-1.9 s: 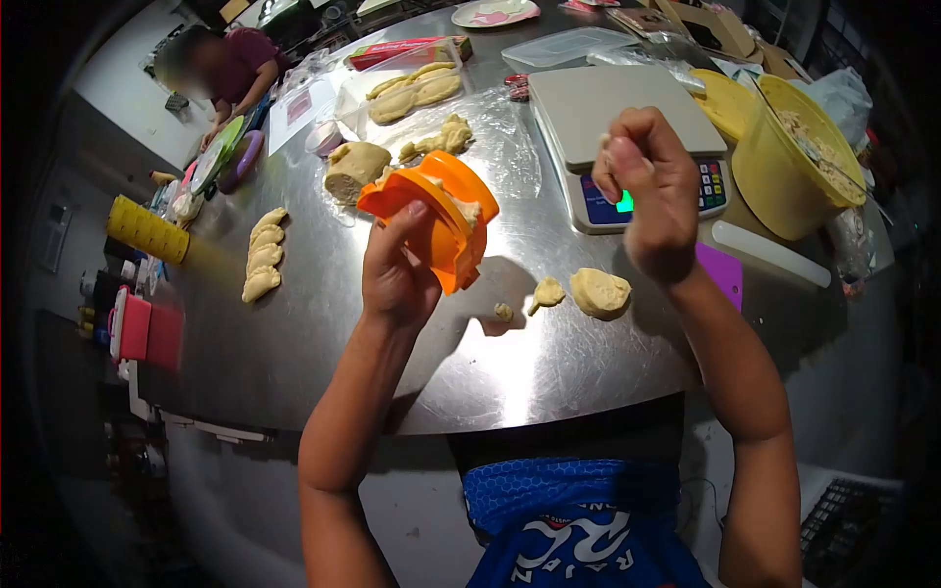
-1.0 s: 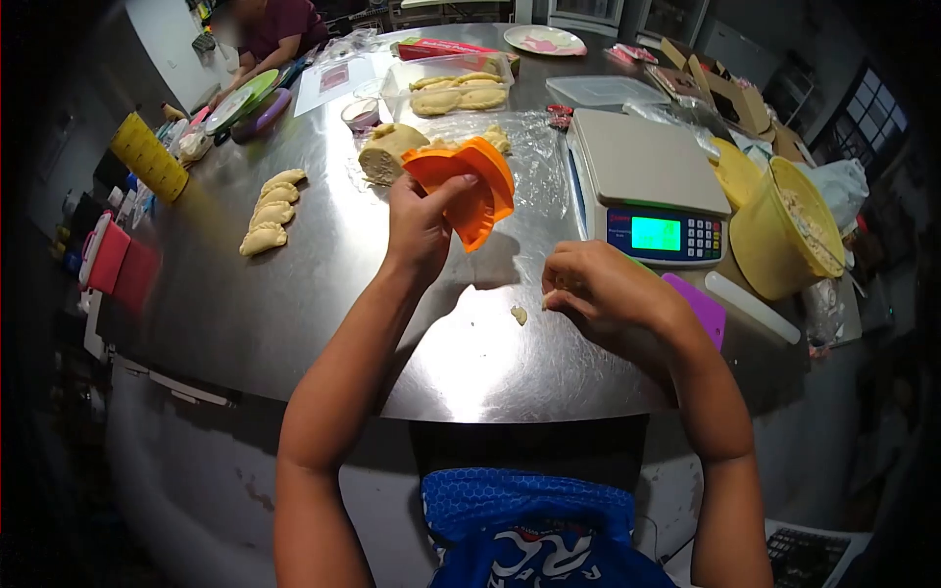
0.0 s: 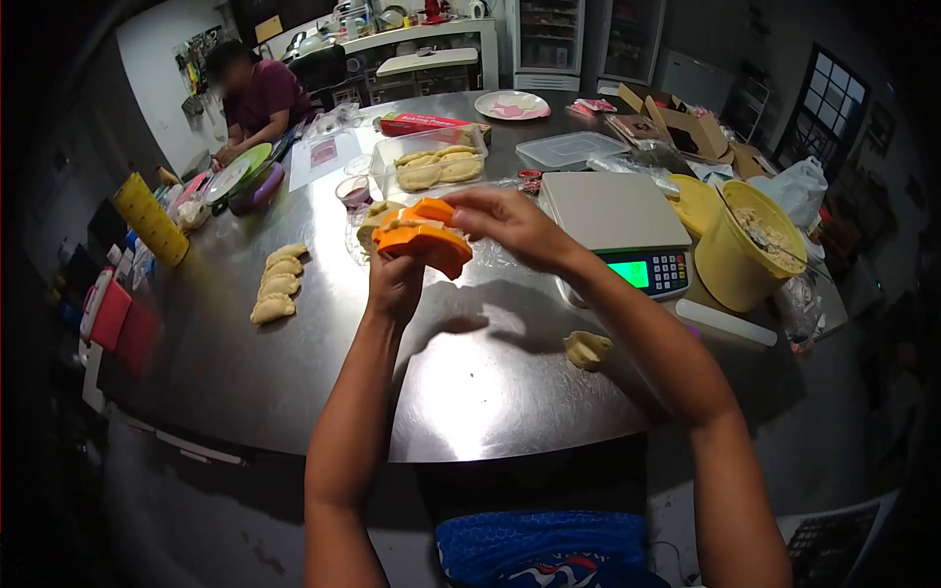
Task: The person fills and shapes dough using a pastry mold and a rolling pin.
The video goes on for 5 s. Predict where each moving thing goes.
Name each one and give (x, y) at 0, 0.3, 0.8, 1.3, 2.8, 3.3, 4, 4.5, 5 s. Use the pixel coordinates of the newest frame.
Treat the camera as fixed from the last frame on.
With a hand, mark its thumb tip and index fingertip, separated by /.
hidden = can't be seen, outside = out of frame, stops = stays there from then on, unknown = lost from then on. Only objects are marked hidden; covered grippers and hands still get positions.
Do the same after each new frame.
orange pastry mold: (423, 238) (461, 257) (476, 280) (493, 298) (433, 233) (467, 257) (486, 265) (489, 263) (483, 256)
filled half-moon pastry: (425, 226) (463, 253) (464, 271) (495, 293) (437, 224) (467, 253) (485, 264) stops
left hand: (426, 252)/(424, 217) (469, 271)/(470, 237) (471, 292)/(473, 258) (487, 310)/(488, 269) (422, 249)/(431, 215) (467, 274)/(458, 232) (467, 253)/(489, 242) (463, 248)/(488, 239) (458, 252)/(475, 227)
right hand: (454, 227)/(445, 201) (497, 282)/(496, 232) (511, 299)/(496, 275) (541, 232)/(542, 230) (479, 261)/(475, 232) (502, 283)/(511, 254) (501, 267)/(505, 271) (509, 248)/(504, 263) (512, 245)/(511, 259)

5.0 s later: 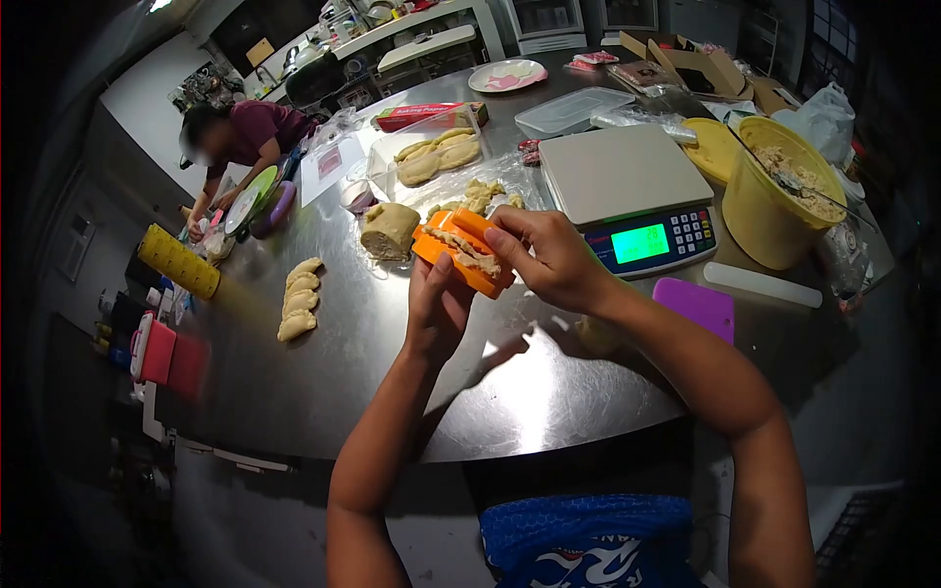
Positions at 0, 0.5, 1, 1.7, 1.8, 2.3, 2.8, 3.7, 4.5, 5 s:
orange pastry mold: (463, 251) (460, 248) (451, 267) (452, 251) (458, 253) (458, 256) (461, 252) (458, 269) (484, 269) (506, 293)
filled half-moon pastry: (466, 251) (460, 250) (450, 269) (454, 252) (460, 255) (464, 258) (469, 255) (470, 270) (480, 276) (495, 256)
left hand: (432, 253)/(457, 219) (421, 262)/(452, 223) (441, 282)/(427, 242) (432, 249)/(462, 231) (432, 250)/(465, 232) (432, 251)/(466, 226) (428, 252)/(464, 225) (408, 249)/(458, 227) (449, 243)/(451, 219) (451, 241)/(455, 230)
right hand: (488, 235)/(496, 248) (478, 273)/(488, 243) (493, 287)/(497, 249) (478, 277)/(475, 246) (478, 267)/(478, 247) (483, 245)/(481, 239) (490, 233)/(488, 236) (491, 237)/(489, 213) (486, 294)/(488, 266) (490, 260)/(494, 240)

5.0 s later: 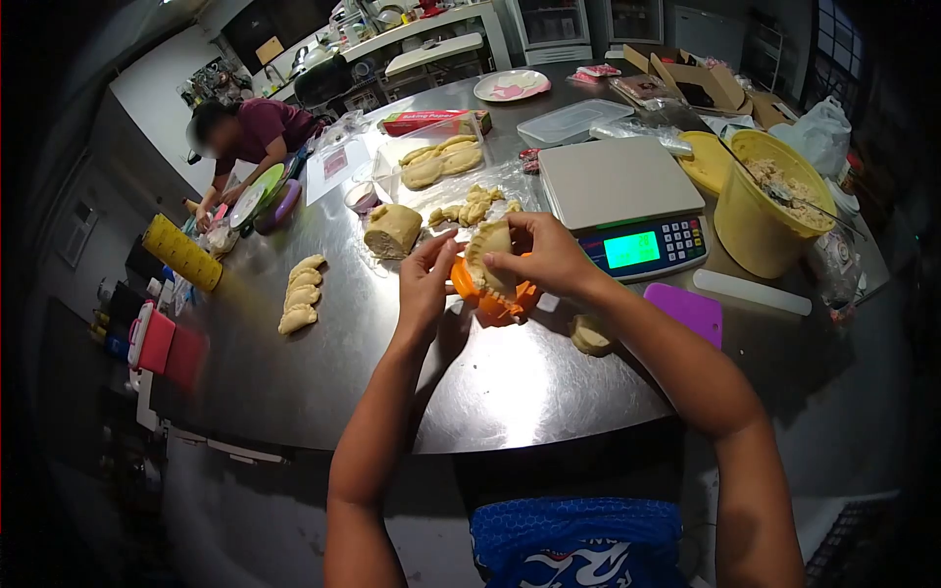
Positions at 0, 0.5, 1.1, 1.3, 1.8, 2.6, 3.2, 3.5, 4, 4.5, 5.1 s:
filled half-moon pastry: (493, 257) (499, 216) (487, 252) (496, 264) (499, 278) (504, 280) (505, 289) (504, 290) (501, 285) stops
left hand: (451, 242)/(455, 232) (486, 262)/(483, 226) (485, 261)/(480, 242) (477, 253)/(479, 244) (496, 263)/(497, 249) (517, 283)/(510, 257) (516, 294)/(514, 266) (512, 292)/(510, 264) (512, 289)/(508, 262) (503, 282)/(500, 259) (502, 283)/(500, 258)
right hand: (487, 260)/(492, 242) (503, 217)/(497, 198) (487, 260)/(487, 235) (488, 242)/(488, 238) (494, 242)/(490, 233) (495, 242)/(496, 242) (511, 252)/(505, 247) (508, 252)/(505, 248) (501, 256)/(500, 251) (499, 248)/(493, 238) (502, 248)/(500, 243)

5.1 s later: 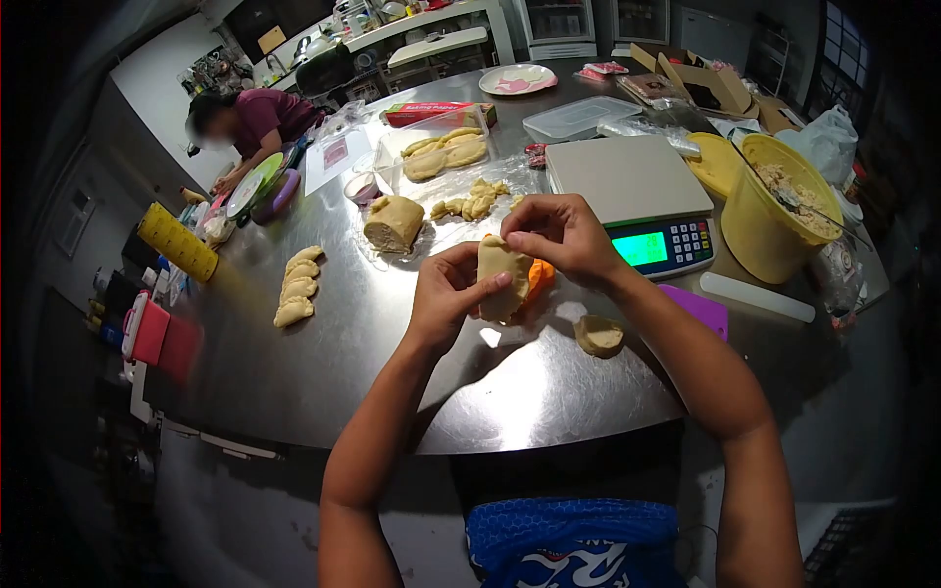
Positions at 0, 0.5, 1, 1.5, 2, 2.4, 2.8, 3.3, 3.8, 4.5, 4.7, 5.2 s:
filled half-moon pastry: (503, 279) (503, 279) (495, 270) (496, 273) (497, 275) (497, 275) (502, 277) (496, 274) (493, 270) (491, 269) (486, 266) (491, 260)
left hand: (509, 280)/(506, 255) (512, 279)/(506, 250) (503, 269)/(495, 245) (502, 269)/(494, 247) (504, 273)/(495, 246) (504, 272)/(494, 245) (499, 261)/(497, 250) (474, 242)/(486, 244) (470, 241)/(480, 240) (470, 245)/(480, 241) (470, 243)/(476, 236) (478, 247)/(479, 234)

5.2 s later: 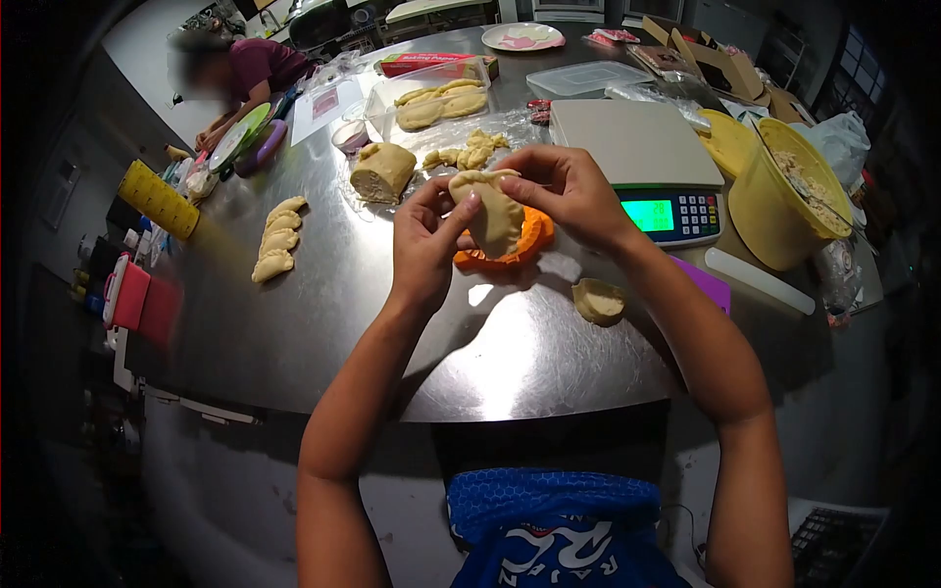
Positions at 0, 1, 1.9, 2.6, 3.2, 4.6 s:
left hand: (477, 196)/(478, 182) (467, 191)/(468, 176) (486, 202)/(487, 185) stops

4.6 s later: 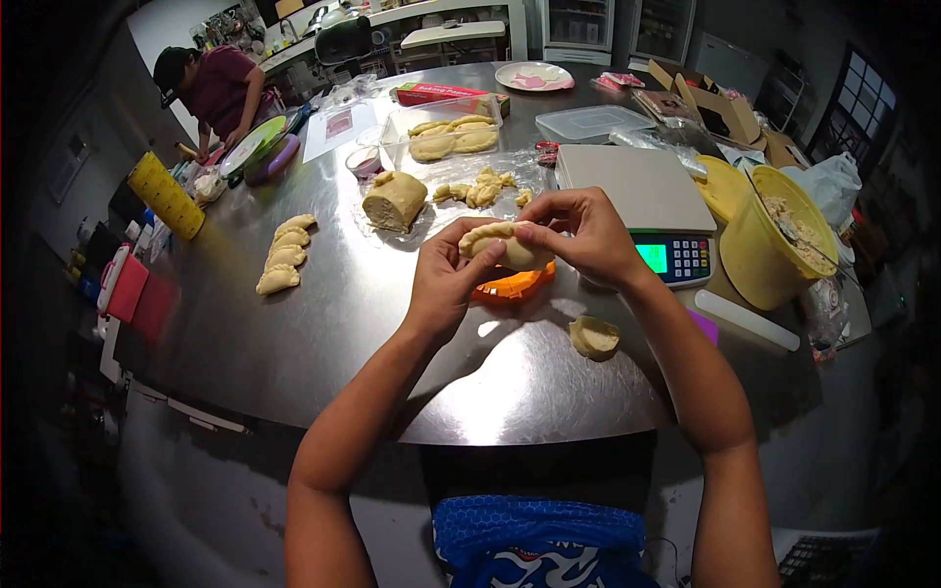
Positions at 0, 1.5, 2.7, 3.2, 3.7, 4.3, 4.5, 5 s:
filled half-moon pastry: (506, 245) (495, 246) (488, 242) (486, 239) (496, 244) (490, 242) stops
left hand: (501, 242)/(506, 227) (485, 230)/(496, 226) (477, 227)/(484, 224) (473, 226)/(480, 221) (504, 242)/(509, 228) (491, 236)/(501, 228) (487, 235)/(499, 227) (487, 236)/(496, 222)

